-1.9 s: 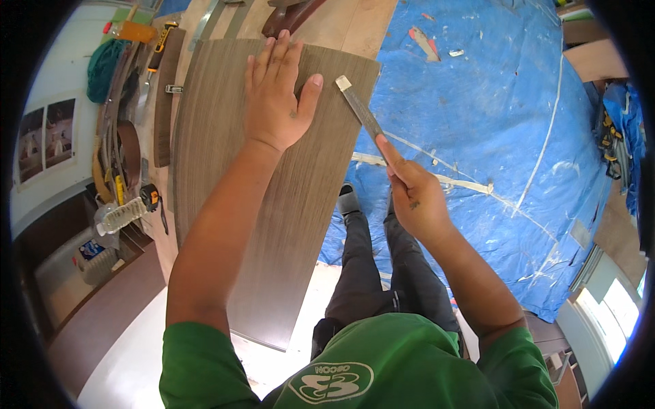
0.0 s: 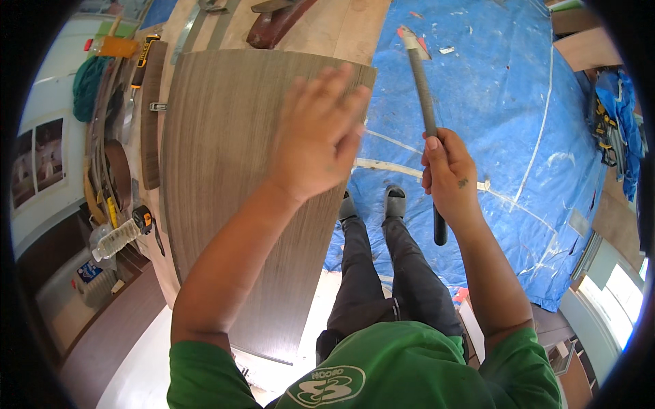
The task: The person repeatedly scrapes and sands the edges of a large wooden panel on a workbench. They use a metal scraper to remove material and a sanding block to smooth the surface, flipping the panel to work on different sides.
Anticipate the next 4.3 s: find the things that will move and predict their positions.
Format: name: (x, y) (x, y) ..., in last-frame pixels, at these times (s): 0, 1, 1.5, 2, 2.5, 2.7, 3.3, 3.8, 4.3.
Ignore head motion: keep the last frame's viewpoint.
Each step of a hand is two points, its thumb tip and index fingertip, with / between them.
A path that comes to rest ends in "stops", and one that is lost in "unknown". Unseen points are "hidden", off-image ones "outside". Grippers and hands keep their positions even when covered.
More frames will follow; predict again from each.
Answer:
long metal file with black handle: (430, 133) (396, 95) (396, 109) (402, 128) (399, 105) (397, 108) (393, 96) (448, 165) (451, 187)
left hand: (354, 132)/(359, 93) (316, 98)/(297, 58) (316, 98)/(294, 58) unknown
right hand: (428, 138)/(420, 140) (388, 89)/(396, 103) (386, 99)/(395, 113) (392, 117)/(400, 130) (388, 98)/(398, 112) (387, 97)/(398, 111) (383, 85)/(390, 99) (446, 154)/(442, 170) (450, 180)/(446, 192)

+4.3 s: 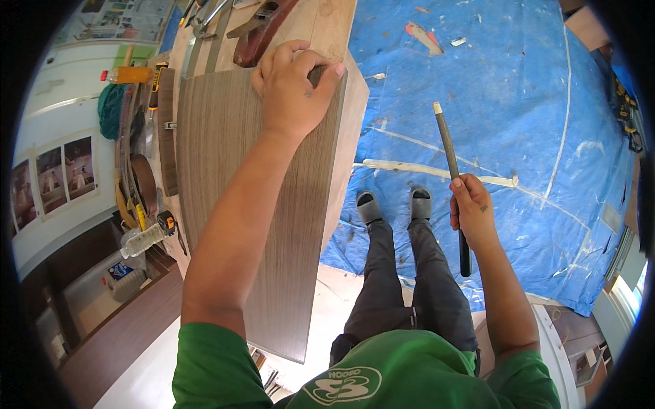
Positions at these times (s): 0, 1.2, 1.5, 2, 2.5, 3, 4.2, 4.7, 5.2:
long metal file with black handle: (456, 186) (443, 185) (442, 185) (440, 186) (459, 214) (515, 269) (570, 236) (553, 170) (547, 71)
left hand: (342, 75)/(326, 66) (338, 76)/(333, 69) (336, 76)/(332, 67) (346, 81)/(340, 70) (357, 72)/(330, 43) (435, 255)/(427, 246) (481, 272)/(468, 225) (417, 249)/(415, 224) (417, 84)/(435, 96)
right hand: (455, 178)/(451, 192) (440, 178)/(437, 190) (439, 179)/(436, 191) (436, 178)/(433, 190) (453, 208)/(453, 217) (504, 262)/(506, 266) (554, 264)/(551, 253) (541, 203)/(541, 205) (544, 101)/(555, 110)

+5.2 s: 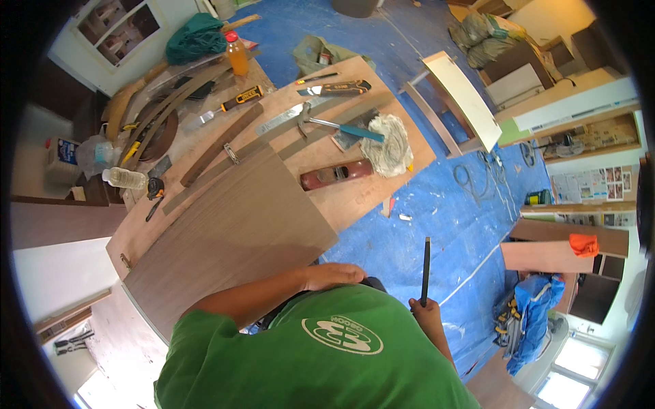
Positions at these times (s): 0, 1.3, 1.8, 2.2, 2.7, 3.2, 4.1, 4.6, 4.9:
long metal file with black handle: (424, 289) (340, 94) (330, 105) stops
left hand: (361, 275)/(363, 276) (336, 233)/(335, 230) (334, 231)/(336, 231) (336, 236)/(336, 232) stops
right hand: (410, 300)/(413, 306) (348, 100)/(339, 88) (284, 206)/(265, 201) (267, 233)/(245, 223) unknown

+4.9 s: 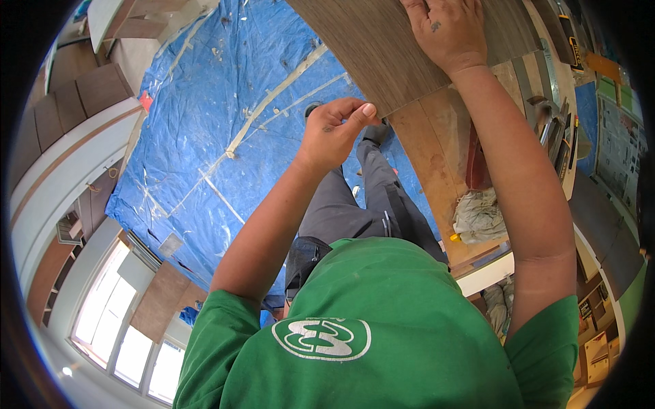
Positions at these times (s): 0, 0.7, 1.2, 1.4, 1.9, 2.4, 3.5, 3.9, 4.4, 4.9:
left hand: (370, 109)/(373, 114) (372, 113)/(376, 115) (372, 111)/(375, 115) (373, 113)/(375, 116) (371, 107)/(372, 112) (350, 173)/(337, 188) unknown
right hand: outside outside outside outside outside (405, 112)/(409, 117) (540, 188)/(537, 185) (540, 186)/(537, 183) (518, 212)/(532, 196) (508, 213)/(519, 200)

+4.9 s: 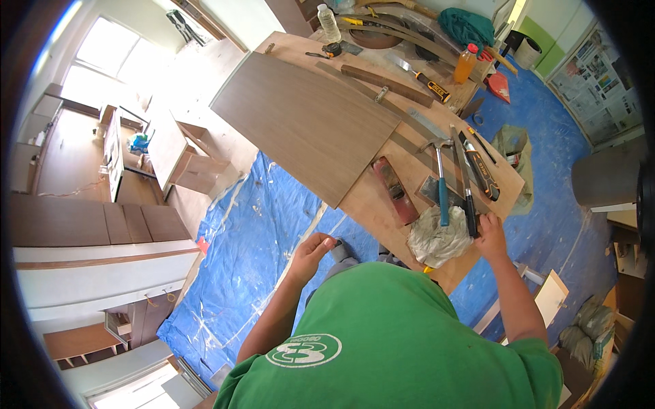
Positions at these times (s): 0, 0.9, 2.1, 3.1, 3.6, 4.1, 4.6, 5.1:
wooden sanding block with dark sandpaper: (439, 194) (439, 194) (439, 194) (444, 197) (442, 200) (451, 199) (476, 222) (369, 260)
left hand: (328, 240)/(334, 243) (290, 288)/(288, 291) (297, 292)/(294, 296) (342, 222)/(318, 199) (341, 241)/(337, 215) (314, 138)/(317, 124) (330, 123)/(333, 106) (332, 123)/(335, 103)
right hand: (481, 236)/(480, 219) (481, 244)/(488, 227) (485, 223)/(490, 210) (459, 218)/(466, 206) (455, 220)/(462, 208) (465, 226)/(474, 205) (485, 258)/(503, 239) (363, 263)/(391, 268)

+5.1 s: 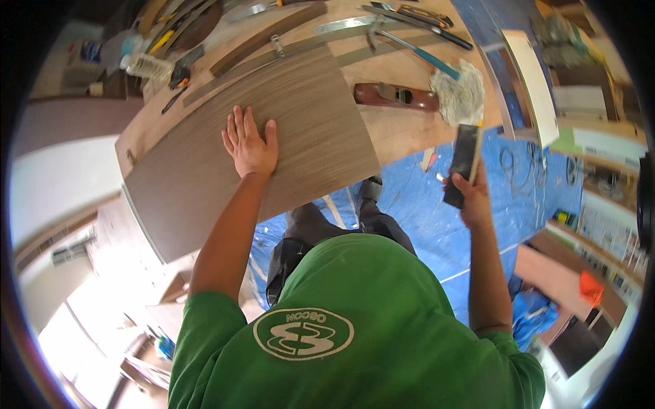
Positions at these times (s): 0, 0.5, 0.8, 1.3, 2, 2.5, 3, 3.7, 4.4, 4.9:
wooden sanding block with dark sandpaper: (463, 166) (389, 211) (369, 210) (386, 206) (392, 205) (365, 216) (363, 209) (374, 201) (380, 188) (373, 193)
left hand: (271, 123)/(247, 108) (303, 94)/(296, 64) (302, 108)/(303, 77) stops
right hand: (454, 174)/(466, 152) (380, 206)/(400, 200) (383, 200)/(387, 193) (397, 188)/(394, 188) (397, 182)/(394, 186) (358, 205)/(383, 202) (358, 195)/(386, 190) (369, 183)/(395, 183) (379, 169)/(399, 167) (371, 175)/(396, 174)

